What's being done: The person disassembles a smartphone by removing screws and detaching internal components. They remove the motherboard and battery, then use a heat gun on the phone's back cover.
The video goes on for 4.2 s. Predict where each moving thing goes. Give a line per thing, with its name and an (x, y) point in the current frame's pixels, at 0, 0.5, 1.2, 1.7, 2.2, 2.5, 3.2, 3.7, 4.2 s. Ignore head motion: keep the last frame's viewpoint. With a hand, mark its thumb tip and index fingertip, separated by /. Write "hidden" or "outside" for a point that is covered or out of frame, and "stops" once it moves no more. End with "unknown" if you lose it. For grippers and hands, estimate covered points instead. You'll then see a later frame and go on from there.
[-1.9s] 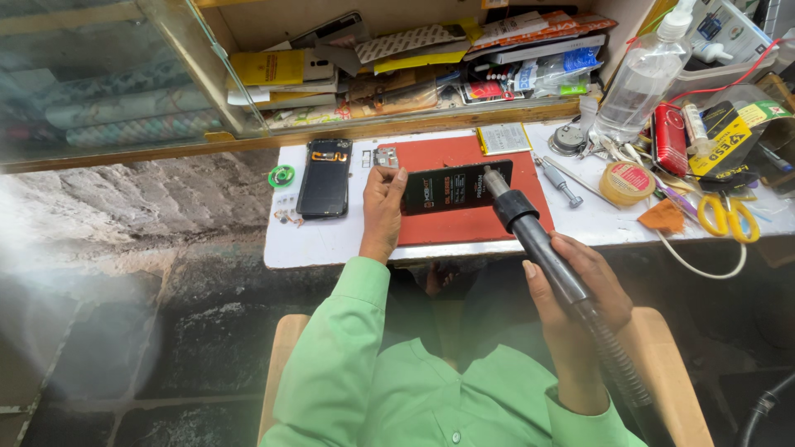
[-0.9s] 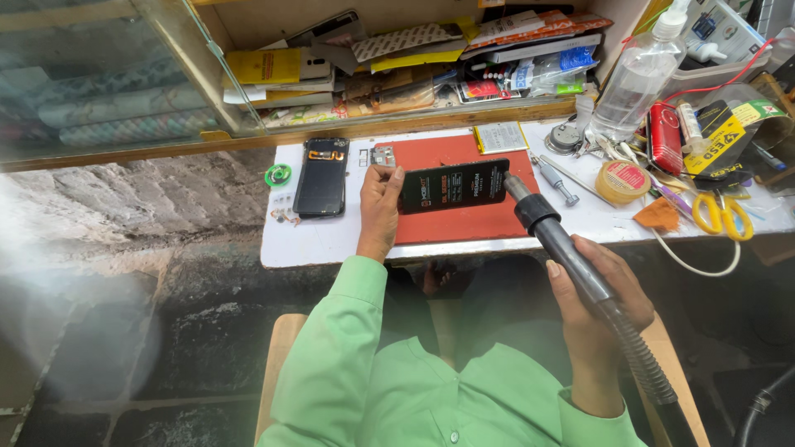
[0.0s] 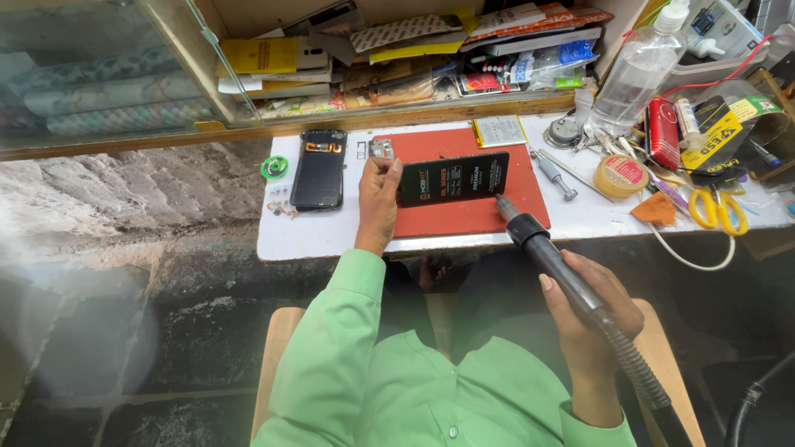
black heat gun with hose: (555, 266) (511, 268) (501, 269) (652, 234) outside outside outside outside outside
right hand: (545, 279)/(568, 255) (499, 283)/(520, 257) (485, 283)/(507, 254) (750, 263)/(720, 265) outside outside outside outside outside

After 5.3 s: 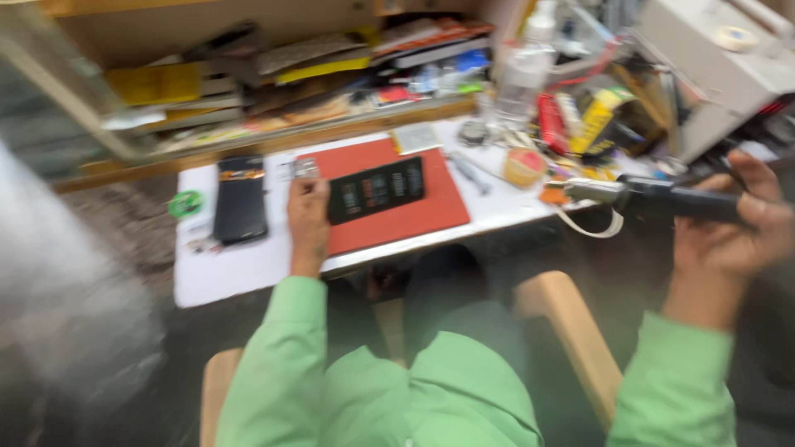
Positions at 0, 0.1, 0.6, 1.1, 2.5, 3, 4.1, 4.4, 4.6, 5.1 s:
black heat gun with hose: (665, 199) (723, 199) (753, 170) (744, 173) hidden (380, 257) (379, 259) (379, 255) (389, 254) (389, 255)
left hand: (322, 183)/(321, 184) (318, 183)/(315, 185) (318, 180)/(313, 179) (317, 180)/(313, 179) (315, 181)/(318, 181) (314, 183)/(320, 185) (306, 180)/(317, 181) stops
right hand: (747, 212)/(725, 176) outside/(770, 155) outside/(789, 139) outside/(774, 133) unknown

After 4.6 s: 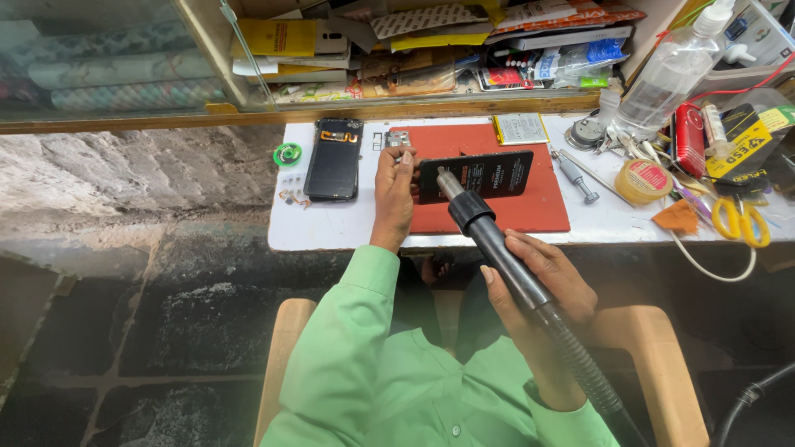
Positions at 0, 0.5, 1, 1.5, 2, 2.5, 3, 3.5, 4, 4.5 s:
black heat gun with hose: (499, 250) (499, 250) (506, 251) (515, 252) (522, 253) (529, 251) (538, 250) (548, 249) (568, 247) (536, 252)
left hand: (406, 155)/(414, 152) (408, 155)/(416, 153) (416, 156)/(415, 152) (427, 164)/(416, 153) (430, 166)/(417, 153) (424, 158)/(419, 153) stops
right hand: (488, 267)/(511, 237) (488, 270)/(513, 239) (494, 271)/(519, 239) (505, 271)/(531, 241) (512, 271)/(539, 241) (518, 269)/(545, 240) (529, 268)/(558, 241) (537, 266)/(568, 240) (555, 263)/(589, 238) (526, 270)/(554, 243)

